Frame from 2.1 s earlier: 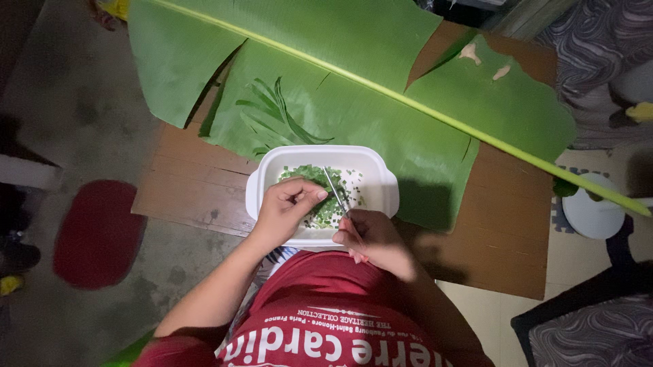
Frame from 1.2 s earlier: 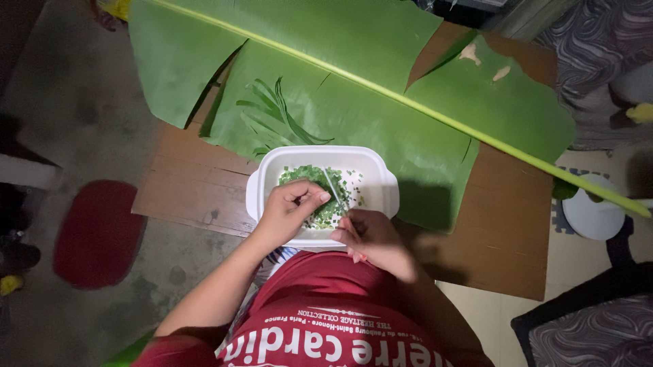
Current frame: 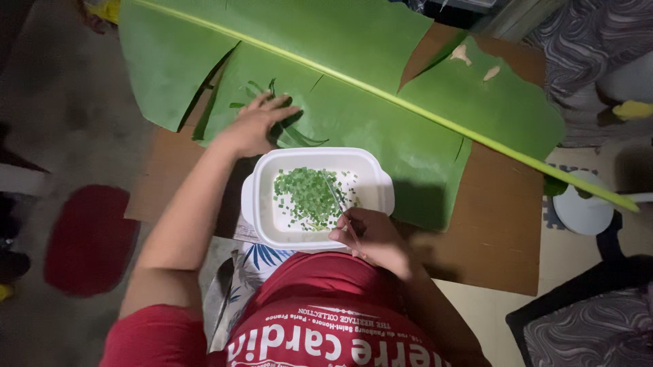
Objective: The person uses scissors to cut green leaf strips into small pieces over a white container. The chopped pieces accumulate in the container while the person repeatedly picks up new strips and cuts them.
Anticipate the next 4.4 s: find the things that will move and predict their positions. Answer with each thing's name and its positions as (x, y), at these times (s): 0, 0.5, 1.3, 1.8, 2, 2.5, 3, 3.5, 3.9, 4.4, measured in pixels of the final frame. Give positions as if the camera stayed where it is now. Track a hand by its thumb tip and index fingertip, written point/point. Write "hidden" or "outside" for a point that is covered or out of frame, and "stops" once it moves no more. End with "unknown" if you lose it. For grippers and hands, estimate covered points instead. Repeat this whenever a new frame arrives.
orange-handled scissors: (342, 213) (345, 217) (342, 219) (343, 219) (344, 214) (359, 188) (347, 201) (344, 209) (347, 209) (348, 205)
green leaf strip: hidden hidden (294, 140) (285, 110) (280, 142) (338, 195) (333, 213) (327, 221) (292, 171) (297, 180)
left hand: (282, 162)/(298, 109) (293, 137)/(296, 122) (299, 152)/(296, 139) (278, 83)/(275, 83) (275, 99)/(273, 100) (335, 189)/(337, 186) (330, 208)/(331, 202) (319, 222)/(323, 220) (284, 175)/(287, 173) (295, 181)/(296, 183)
right hand: (333, 236)/(341, 236) (333, 237)/(342, 235) (330, 239)/(340, 239) (331, 238)/(341, 240) (332, 237)/(342, 238) (338, 206)/(340, 200) (334, 220)/(334, 225) (339, 226)/(340, 227) (348, 240)/(335, 212) (344, 239)/(337, 224)

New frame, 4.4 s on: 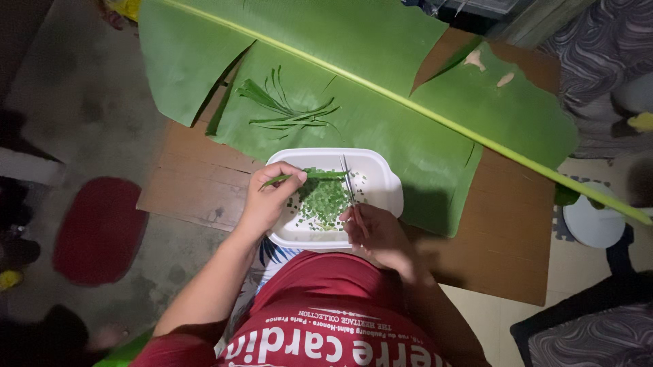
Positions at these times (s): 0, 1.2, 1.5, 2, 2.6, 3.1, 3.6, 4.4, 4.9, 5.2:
green leaf strip: (304, 176) (307, 176) (311, 178) (311, 178) (311, 179) (312, 181) (312, 182) (312, 182) (310, 183) (322, 204)
left hand: (302, 178)/(303, 179) (308, 177)/(309, 178) (313, 179)/(313, 181) (314, 179)/(315, 181) (315, 182)/(317, 183) (318, 183)/(320, 184) (319, 184)/(321, 184) (319, 183)/(321, 185) (321, 184)/(323, 187) (333, 205)/(335, 207)
right hand: (349, 237)/(343, 222) (346, 227)/(347, 225) (345, 229)/(346, 227) (349, 232)/(349, 230) (344, 228)/(348, 227) (339, 226)/(345, 230) (336, 230)/(344, 235) (344, 233)/(345, 237) (334, 232)/(346, 240) (341, 224)/(338, 224)

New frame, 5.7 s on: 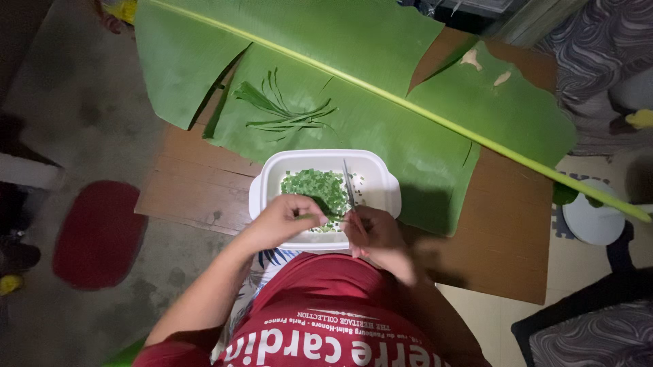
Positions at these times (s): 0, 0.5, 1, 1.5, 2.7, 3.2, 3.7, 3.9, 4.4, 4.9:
orange-handled scissors: (353, 207) (352, 209) (351, 211) (353, 212) (347, 215) (345, 215) stops
green leaf strip: (329, 217) (318, 182) (322, 184) (321, 184) (324, 187) (324, 188) (323, 189) stops
left hand: (323, 222)/(323, 225) (295, 190)/(298, 187) (304, 192)/(304, 192) (305, 193)/(306, 193) (312, 193)/(312, 194) (313, 194)/(314, 195) (314, 193)/(314, 195) (317, 194)/(315, 198) stops
right hand: (341, 225)/(340, 228) (343, 239)/(342, 229) (338, 233)/(342, 234) (341, 235)/(346, 238) (337, 237)/(343, 242) (335, 239)/(342, 244) (334, 241)/(344, 247) (332, 242)/(340, 245) (333, 246)/(341, 249) (334, 241)/(345, 247)

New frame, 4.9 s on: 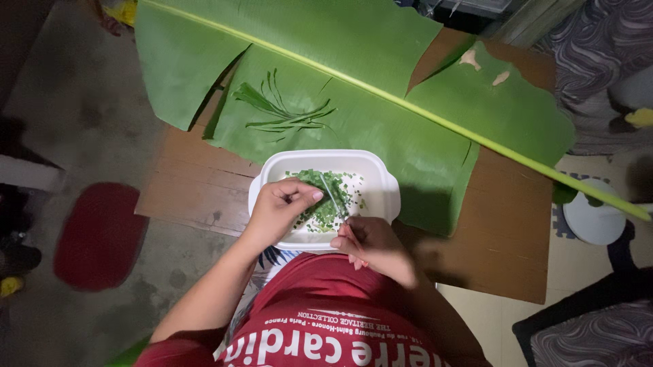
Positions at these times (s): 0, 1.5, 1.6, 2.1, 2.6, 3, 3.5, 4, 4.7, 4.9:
orange-handled scissors: (342, 218) (355, 195) (348, 206) (343, 211) (342, 214) (342, 215) (343, 216) (353, 208) stops
left hand: (318, 197)/(319, 197) (312, 194)/(314, 193) (308, 189)/(309, 187) (313, 193)/(314, 193) (316, 194)/(317, 195) (317, 194)/(318, 195) (319, 196)/(320, 197) (309, 185)/(297, 185) (288, 131)/(286, 123) (288, 128)/(284, 122)
right hand: (334, 242)/(345, 248) (341, 218)/(340, 215) (336, 229)/(337, 227) (334, 233)/(341, 238) (334, 237)/(341, 240) (333, 241)/(339, 240) (332, 238)/(347, 243) (339, 228)/(344, 232) stops

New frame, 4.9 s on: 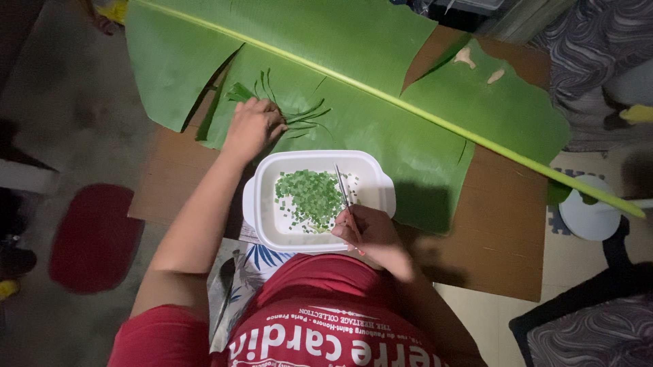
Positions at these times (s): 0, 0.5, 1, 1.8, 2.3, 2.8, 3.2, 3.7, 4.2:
orange-handled scissors: (348, 207) (345, 207) (343, 209) (345, 211) (352, 197) (345, 192) (325, 207) (344, 183) (348, 179)
green leaf strip: (286, 127) (286, 125) (285, 121) (282, 158) (298, 170) (317, 196) (314, 199) (327, 210) (325, 203)
left hand: (284, 130)/(280, 123) (277, 131)/(278, 125) (264, 121)/(263, 115) (279, 178)/(277, 158) (291, 154)/(300, 158) (308, 185)/(313, 184) (301, 164)/(306, 175) (297, 209)/(311, 195) (314, 198)/(316, 199)
right hand: (334, 230)/(337, 229) (332, 230)/(336, 229) (331, 232)/(335, 230) (332, 234)/(337, 231) (324, 213)/(334, 195) (324, 208)/(330, 193) (312, 209)/(320, 191) (326, 211)/(330, 200) (323, 205)/(326, 196)

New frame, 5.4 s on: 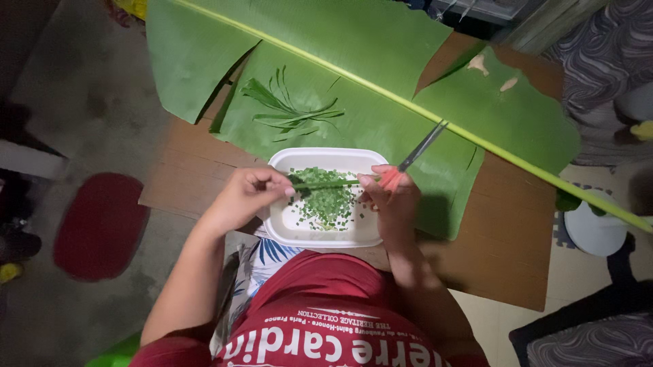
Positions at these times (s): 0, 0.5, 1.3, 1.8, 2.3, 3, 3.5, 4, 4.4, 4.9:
orange-handled scissors: (404, 165) (399, 172) (396, 172) (352, 207) (354, 205) (355, 213) stops
green leaf strip: (326, 185) (309, 178) (315, 189) (296, 180) (303, 187) (304, 188) (307, 189) stops
left hand: (288, 192)/(291, 191) (275, 170)/(275, 172) (312, 187)/(318, 188) (298, 182)/(302, 180) (307, 186)/(310, 188) (310, 187)/(314, 188) (312, 189)/(316, 190) (312, 190)/(317, 190) (314, 192)/(320, 191) (318, 192)/(324, 191)
right hand: (363, 179)/(372, 171) (362, 189)/(364, 182) (358, 190)/(366, 178) (349, 238)/(341, 221) (354, 247)/(342, 220) (345, 238)/(344, 233) (345, 236)/(346, 235) (342, 240)/(345, 240) (346, 233)/(347, 235) (339, 236)/(343, 237)

